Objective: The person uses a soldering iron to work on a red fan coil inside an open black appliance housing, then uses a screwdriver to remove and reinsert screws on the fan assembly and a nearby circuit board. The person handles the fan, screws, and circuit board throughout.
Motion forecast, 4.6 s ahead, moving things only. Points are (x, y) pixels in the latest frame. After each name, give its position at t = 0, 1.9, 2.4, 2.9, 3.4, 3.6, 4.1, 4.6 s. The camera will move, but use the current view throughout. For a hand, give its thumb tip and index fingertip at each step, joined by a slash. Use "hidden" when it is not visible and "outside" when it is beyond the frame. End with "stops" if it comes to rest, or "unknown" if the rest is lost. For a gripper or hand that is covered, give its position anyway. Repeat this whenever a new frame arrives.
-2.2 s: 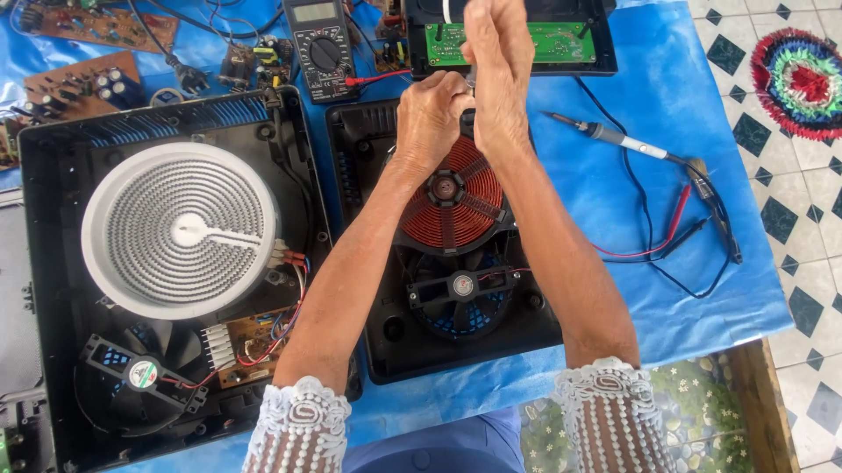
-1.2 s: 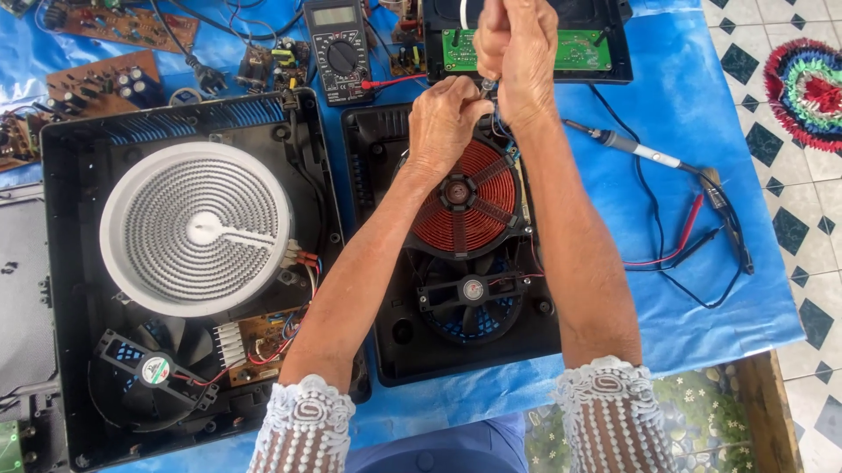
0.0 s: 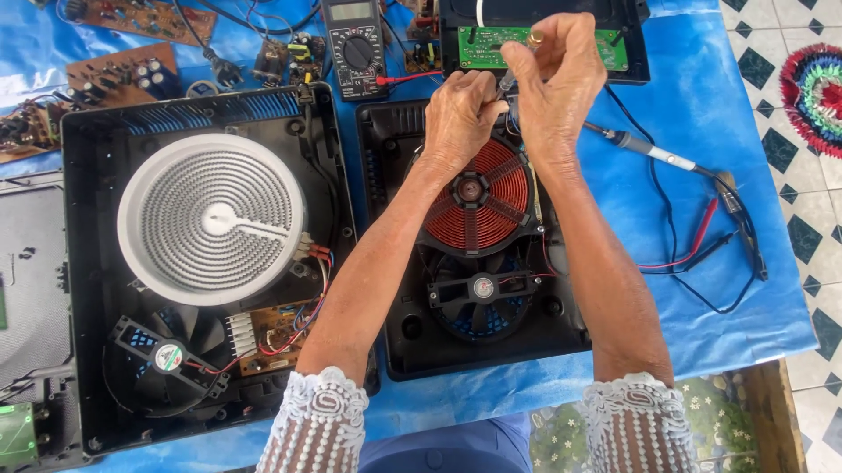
clear-handled screwdriver with brass cap: (514, 71) (522, 70) (512, 79) (511, 73) (516, 70) (511, 72) (507, 80) (522, 87)
left hand: (506, 97)/(479, 104) (496, 104)/(500, 92) (498, 104)/(483, 104) (496, 94)/(476, 109) (487, 101)/(479, 115) (488, 106)/(473, 112) stops
right hand: (509, 43)/(535, 40) (536, 46)/(538, 49) (511, 50)/(515, 30) (518, 50)/(518, 24) (530, 46)/(519, 23) (509, 43)/(525, 26) (504, 46)/(511, 35) (509, 53)/(526, 26)

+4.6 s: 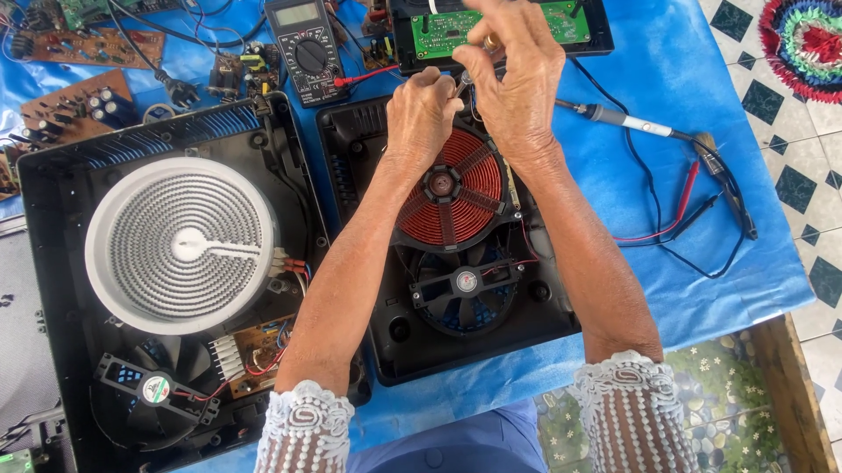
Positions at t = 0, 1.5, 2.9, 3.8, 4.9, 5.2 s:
clear-handled screwdriver with brass cap: (472, 71) (630, 150) (615, 185) (579, 196) (566, 195) (560, 204)
left hand: (450, 95)/(438, 102) (467, 79)/(464, 90) (549, 170)/(550, 177) (529, 212)/(522, 216) (535, 211)/(523, 214) (538, 215)/(520, 217)
right hand: (455, 37)/(466, 7) (656, 142)/(675, 121) (650, 175)/(663, 152) (595, 183)/(615, 161) (570, 179)/(589, 149) (596, 194)/(580, 151)

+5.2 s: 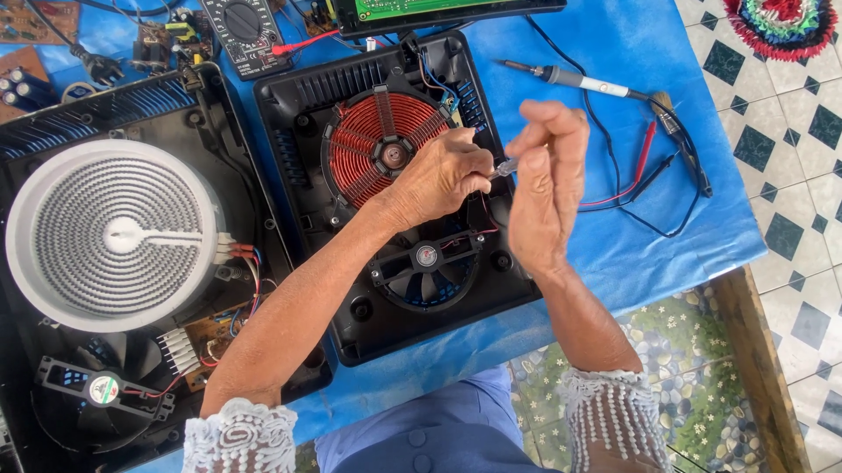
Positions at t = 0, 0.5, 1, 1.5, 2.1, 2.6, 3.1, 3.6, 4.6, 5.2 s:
clear-handled screwdriver with brass cap: (508, 167) (513, 163) (518, 160) (505, 159) (504, 159) (508, 151) (508, 156) (513, 155) (581, 142) (608, 122)
left hand: (497, 184)/(480, 187) (495, 168)/(482, 182) (508, 185)/(478, 182) (504, 187)/(472, 178) (500, 188)/(474, 185) (500, 189)/(473, 182) (500, 187)/(474, 181) (500, 182)/(474, 179) (500, 173)/(477, 171) (529, 130)/(530, 138)
right hand: (540, 153)/(526, 110) (532, 113)/(508, 116) (508, 137)/(564, 120) (512, 133)/(530, 112) (506, 143)/(527, 110) (520, 136)/(533, 98) (518, 147)/(525, 109) (509, 150)/(523, 114) (600, 137)/(617, 110) (619, 101)/(641, 79)

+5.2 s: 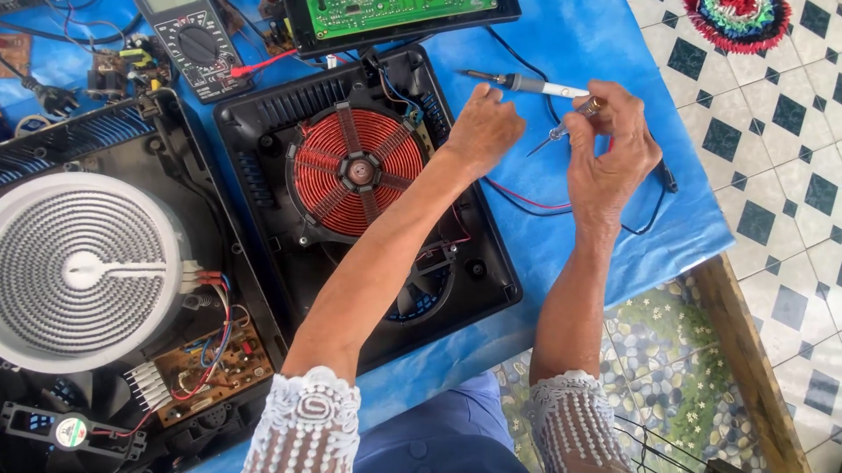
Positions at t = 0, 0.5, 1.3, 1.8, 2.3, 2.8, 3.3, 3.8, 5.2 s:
clear-handled screwdriver with brass cap: (562, 129) (565, 140) (311, 235) (300, 237) (299, 228) (298, 230) (281, 236) (282, 231) (281, 219)
left hand: (496, 136)/(497, 144) (475, 131)/(493, 116) (305, 233)/(311, 242) (303, 234)/(310, 240) (300, 231)/(310, 233) (307, 237)/(307, 237) (310, 237)/(300, 241) stops
right hand: (571, 108)/(590, 85) (599, 130)/(631, 112) (304, 241)/(320, 215) (298, 235)/(307, 211) (293, 229)/(306, 205) (289, 232)/(287, 211) (266, 249)/(268, 216) (265, 243)/(260, 220) (258, 230)/(264, 206)

